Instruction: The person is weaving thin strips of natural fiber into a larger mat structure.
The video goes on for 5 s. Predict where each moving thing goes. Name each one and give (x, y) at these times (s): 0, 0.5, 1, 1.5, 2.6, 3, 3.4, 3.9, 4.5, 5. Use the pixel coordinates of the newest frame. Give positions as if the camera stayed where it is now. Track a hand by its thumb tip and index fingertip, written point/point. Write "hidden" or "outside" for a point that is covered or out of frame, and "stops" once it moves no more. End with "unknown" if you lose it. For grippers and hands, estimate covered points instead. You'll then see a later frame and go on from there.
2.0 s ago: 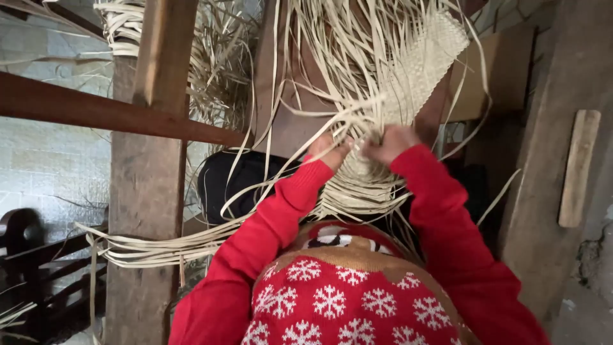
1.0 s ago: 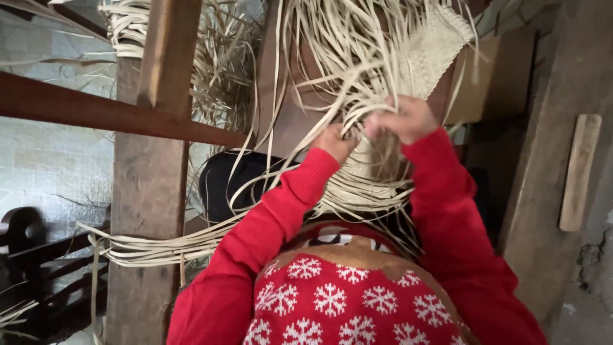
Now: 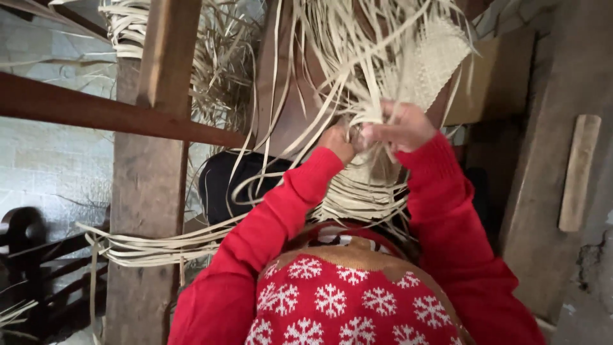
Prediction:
partly woven fiber mat with loose strips: (402, 88) (404, 89) (401, 89) (401, 94) (401, 91) (406, 96) (399, 98) (396, 95) (408, 99) (405, 108)
left hand: (364, 144)/(360, 145) (365, 149)/(357, 143) (367, 136)/(360, 132) (368, 146)/(358, 143) (366, 129)/(357, 126) (369, 130)/(362, 127) (364, 128)/(364, 123) (356, 113)/(353, 107) outside (360, 26)/(370, 7)
right hand: (359, 139)/(366, 125) (365, 123)/(373, 104) (366, 132)/(381, 131) (361, 125)/(373, 114) (372, 130)/(384, 118) (417, 112)/(420, 111) (403, 114)/(415, 116) (377, 159)/(377, 136) (380, 205)/(383, 196) (385, 210)/(390, 203)

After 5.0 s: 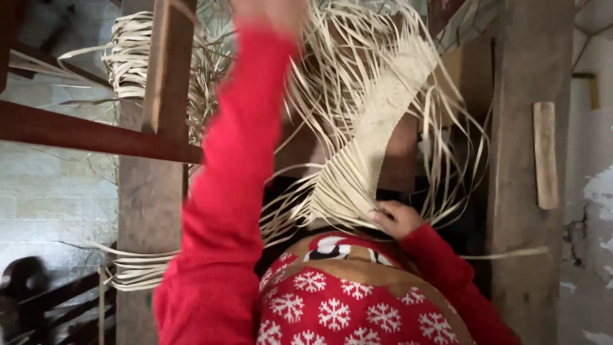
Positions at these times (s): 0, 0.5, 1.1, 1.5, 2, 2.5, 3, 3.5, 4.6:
partly woven fiber mat with loose strips: (377, 119) (376, 125) (376, 115) (370, 112) (373, 112) (376, 113) (374, 109) (371, 113) (364, 126)
left hand: (325, 49)/(332, 32) (355, 193)/(362, 174) (309, 175)/(305, 176) (282, 200)/(279, 199) (314, 165)/(311, 168) (335, 178)/(331, 172) (334, 141)/(335, 136) (50, 264)/outside (311, 172)/(299, 169)
right hand: (369, 217)/(374, 210) (441, 172)/(448, 162) (347, 166)/(346, 151) (344, 162)/(344, 148) (343, 154)/(343, 144) (347, 140)/(351, 140) (338, 143)/(339, 139) (342, 145)/(342, 143) (356, 162)/(356, 158)

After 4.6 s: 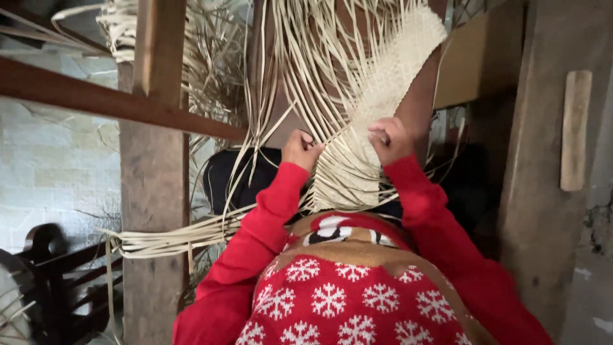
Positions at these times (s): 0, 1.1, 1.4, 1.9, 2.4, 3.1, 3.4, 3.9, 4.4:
partly woven fiber mat with loose strips: (379, 98) (370, 124) (374, 120) (392, 115) (376, 107) (385, 107) (397, 106) (396, 115) (412, 119)
left hand: (322, 147)/(309, 145) (318, 163)/(319, 168) (320, 169)/(316, 165) (336, 191)/(326, 191) (318, 183)/(314, 164) (322, 177)/(329, 161) (328, 167)/(335, 165) (325, 179)/(328, 167) (329, 180)/(332, 168)
right hand: (369, 137)/(369, 132) (333, 204)/(339, 192) (337, 232)/(349, 210) (353, 176)/(350, 167) (356, 217)/(358, 206) (361, 172)/(370, 157) (405, 157)/(406, 148) (479, 189)/(480, 183) (494, 186)/(493, 180)

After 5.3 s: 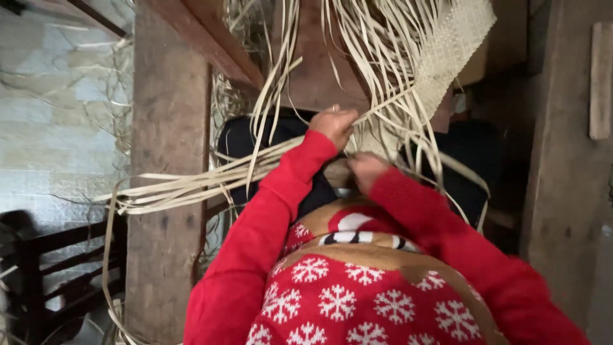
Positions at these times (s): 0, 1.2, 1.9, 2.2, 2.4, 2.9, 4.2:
partly woven fiber mat with loose strips: (431, 75) (417, 63) (418, 67) (419, 69) (421, 69) stops
left hand: (353, 130)/(354, 122) (343, 114)/(342, 113) (337, 123)/(335, 119) (345, 128)/(340, 117) (342, 130)/(342, 127) (351, 119)/(353, 114) (346, 129)/(346, 118)
right hand: (357, 170)/(348, 160) (419, 101)/(423, 96) (413, 103)/(423, 106) (419, 108)/(428, 107) (421, 105)/(428, 106) (424, 96)/(440, 93) (398, 100)/(399, 90)

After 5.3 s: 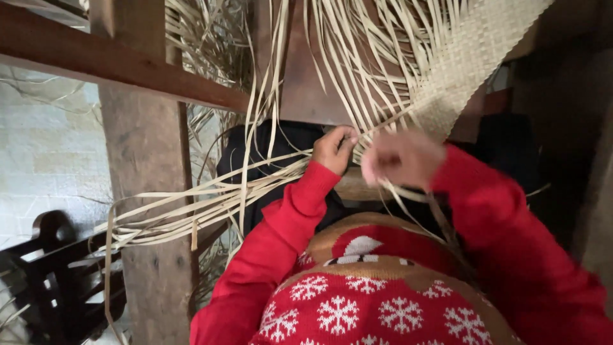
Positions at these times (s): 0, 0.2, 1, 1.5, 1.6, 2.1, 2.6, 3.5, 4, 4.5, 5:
partly woven fiber mat with loose strips: (452, 77) (451, 73) (453, 78) (458, 74) (458, 72) (464, 66) (459, 68) (460, 73) (454, 80) stops
left hand: (356, 142)/(356, 138) (357, 143)/(357, 140) (357, 145)/(361, 142) (364, 145)/(367, 138) (363, 143)/(366, 138) (365, 145)/(366, 145) (366, 145)/(365, 148) (356, 147)/(354, 148) (354, 156)/(353, 148) (353, 154)/(351, 149) (354, 152)/(359, 143)
right hand: (368, 182)/(373, 174) (394, 205)/(395, 201) (369, 132)/(372, 122) (357, 121)/(359, 119) (355, 118)/(358, 116) (367, 90)/(373, 87) (424, 120)/(426, 94) (421, 113)/(430, 102) (426, 112)/(430, 106) stops

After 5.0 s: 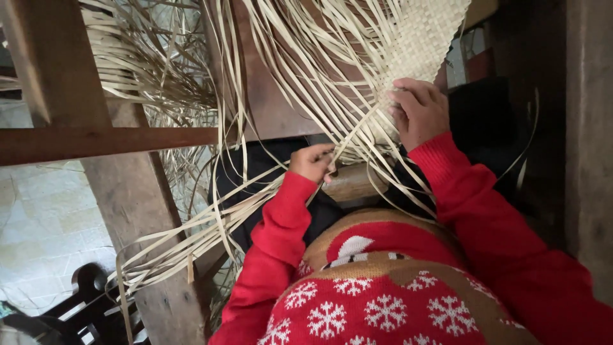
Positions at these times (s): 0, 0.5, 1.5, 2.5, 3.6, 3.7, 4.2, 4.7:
left hand: (330, 158)/(335, 147) (328, 152)/(330, 157) (357, 138)/(351, 129) (332, 151)/(331, 151) (340, 149)/(334, 148) (339, 149)/(335, 149) (335, 150)/(332, 150) (331, 149)/(328, 152)
right hand: (387, 106)/(388, 98) (385, 108)/(391, 95) (384, 108)/(393, 95) (384, 101)/(389, 95) (387, 98)/(389, 105) (389, 92)/(392, 105) (412, 67)/(409, 83) (386, 101)/(382, 84)

